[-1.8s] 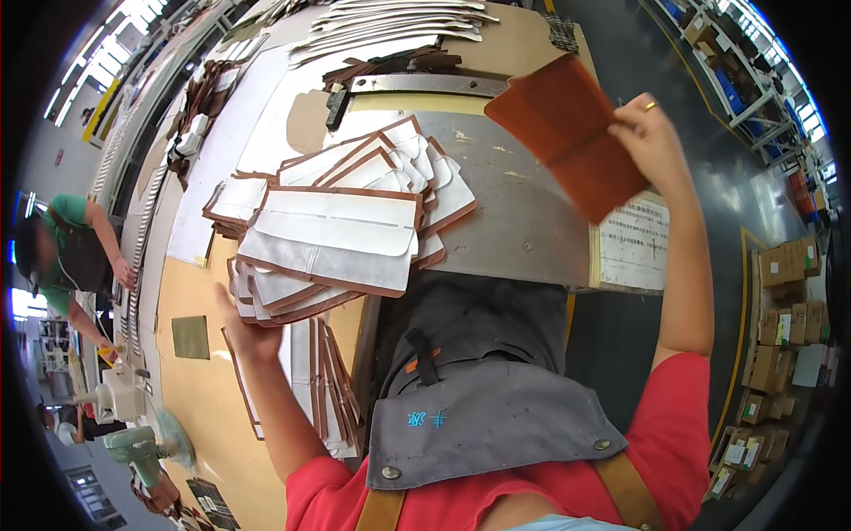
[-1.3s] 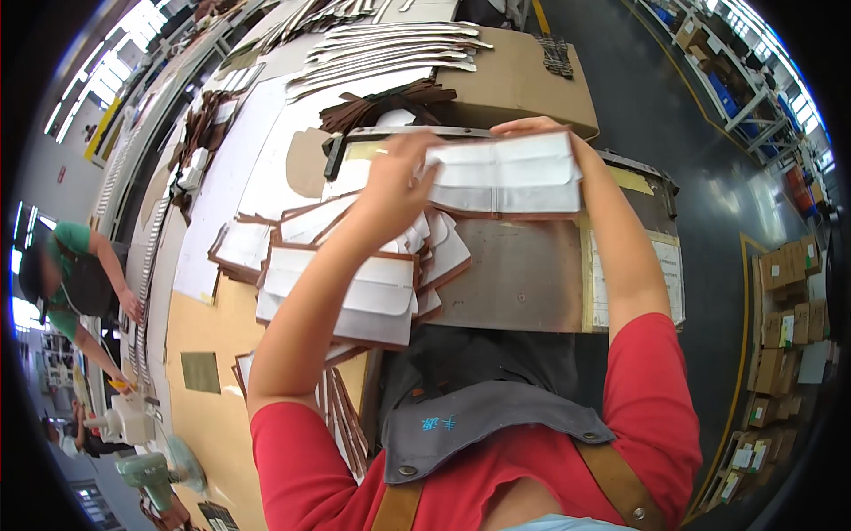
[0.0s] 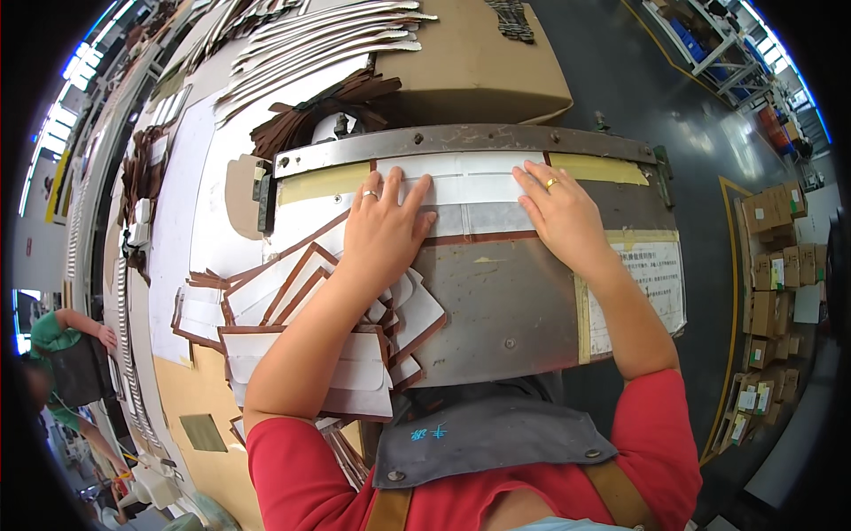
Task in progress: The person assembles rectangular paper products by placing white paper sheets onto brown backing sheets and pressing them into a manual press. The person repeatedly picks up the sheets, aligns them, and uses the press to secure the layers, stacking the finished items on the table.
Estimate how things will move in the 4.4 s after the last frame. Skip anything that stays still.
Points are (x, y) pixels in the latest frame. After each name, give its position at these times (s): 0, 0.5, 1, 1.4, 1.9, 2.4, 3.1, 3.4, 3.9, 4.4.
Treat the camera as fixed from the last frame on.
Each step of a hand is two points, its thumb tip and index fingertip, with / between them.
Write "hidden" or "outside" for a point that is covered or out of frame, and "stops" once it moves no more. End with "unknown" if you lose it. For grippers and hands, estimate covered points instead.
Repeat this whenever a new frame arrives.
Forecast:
brown panel with white lining: (463, 198) (465, 200) (462, 210) (479, 230) (484, 247) (483, 172) (471, 199) (471, 192) (471, 199) (478, 213)
left hand: (427, 214)/(425, 178) (427, 213)/(427, 179) (395, 191)/(382, 160) (406, 191)/(392, 163) (422, 187)/(419, 155) (448, 210)/(447, 171) (438, 221)/(429, 181) (441, 216)/(431, 173) (439, 217)/(432, 179) (446, 218)/(425, 179)
right hand: (525, 199)/(521, 172) (526, 199)/(521, 174) (440, 178)/(429, 155) (470, 193)/(476, 177) (460, 177)/(464, 178) (539, 214)/(534, 237) (526, 197)/(513, 172) (526, 191)/(516, 166) (525, 193)/(516, 173) (440, 176)/(424, 161)

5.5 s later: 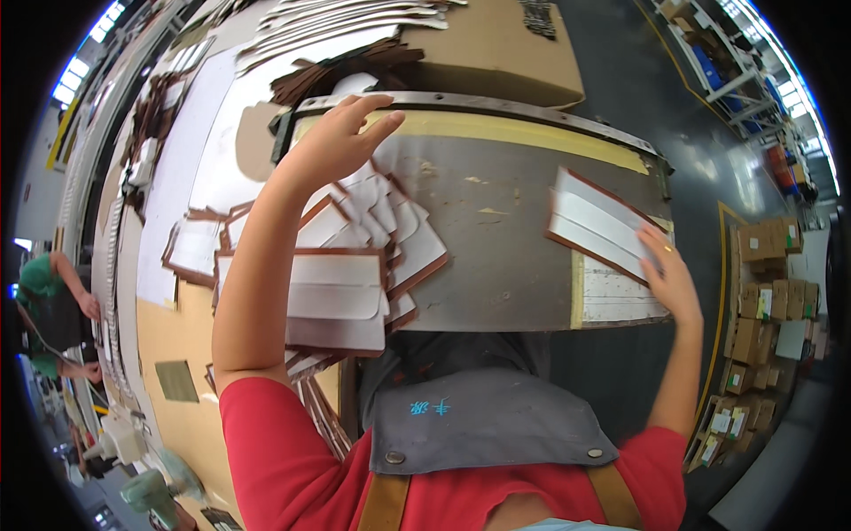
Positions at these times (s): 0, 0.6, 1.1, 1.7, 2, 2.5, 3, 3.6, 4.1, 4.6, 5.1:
brown panel with white lining: (606, 226) (622, 235) stops
brown panel with white lining: (310, 300) (305, 305) (455, 155) (463, 152) (462, 152) (462, 156) (463, 158) (462, 173) (469, 176) (462, 155) (473, 151)
left hand: (400, 118)/(387, 106) (307, 225)/(308, 212) (409, 152)/(403, 121) (424, 158)/(420, 126) (423, 159)/(420, 126) (421, 159)/(416, 131) (399, 142)/(388, 107) (416, 124)/(409, 125) (415, 115)/(407, 105) (428, 169)/(432, 140) (438, 163)/(440, 131)
right hand: (643, 253)/(638, 229) (373, 269)/(371, 253) (530, 122)/(535, 123) (528, 156)/(529, 134) (529, 159)/(528, 138) (537, 163)/(530, 142) (426, 127)/(412, 110) (454, 123)/(453, 119) (497, 131)/(498, 133) (502, 193)/(501, 207) (524, 158)/(519, 137)

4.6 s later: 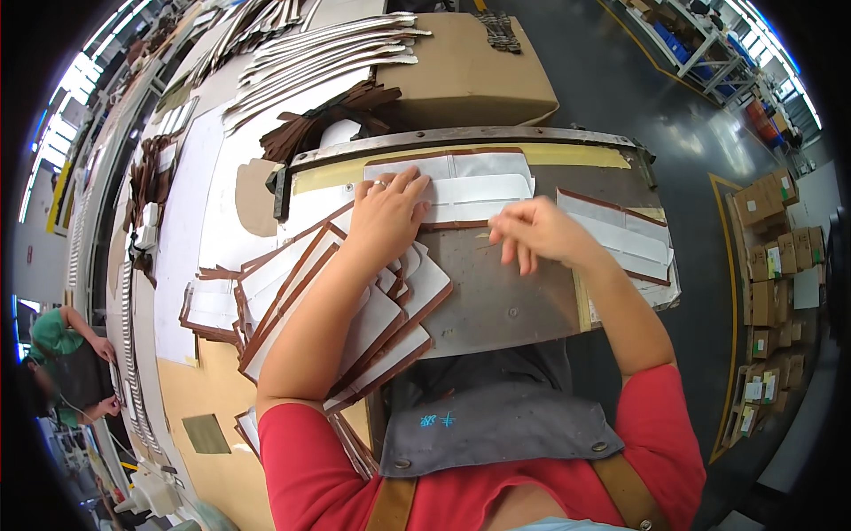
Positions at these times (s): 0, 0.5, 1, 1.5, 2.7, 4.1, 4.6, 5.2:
brown panel with white lining: (452, 187) (461, 181) (461, 179) (457, 182) (463, 185) (458, 183) (456, 186) (466, 173)
left hand: (423, 205)/(423, 177) (431, 198)/(428, 166) (434, 198)/(426, 167) (436, 203)/(430, 172) (417, 180)/(388, 155) (485, 177)/(483, 156) (489, 179)/(491, 152) (388, 163)/(390, 146)
right hand: (495, 217)/(497, 229) (511, 178)/(503, 158) (513, 179)/(504, 160) (489, 171)/(482, 151) (550, 162)/(560, 162) (563, 157)/(552, 143) (538, 167)/(510, 154) (546, 155)/(552, 160)

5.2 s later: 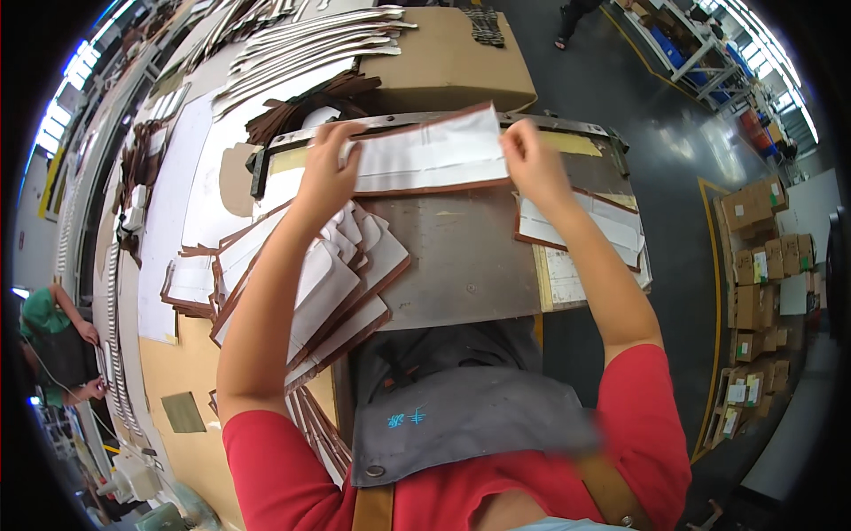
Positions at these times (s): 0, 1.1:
brown panel with white lining: (425, 153) (582, 226)
left hand: (356, 144)/(358, 129) (275, 252)/(273, 221)
right hand: (512, 138)/(519, 143) (310, 229)/(310, 210)

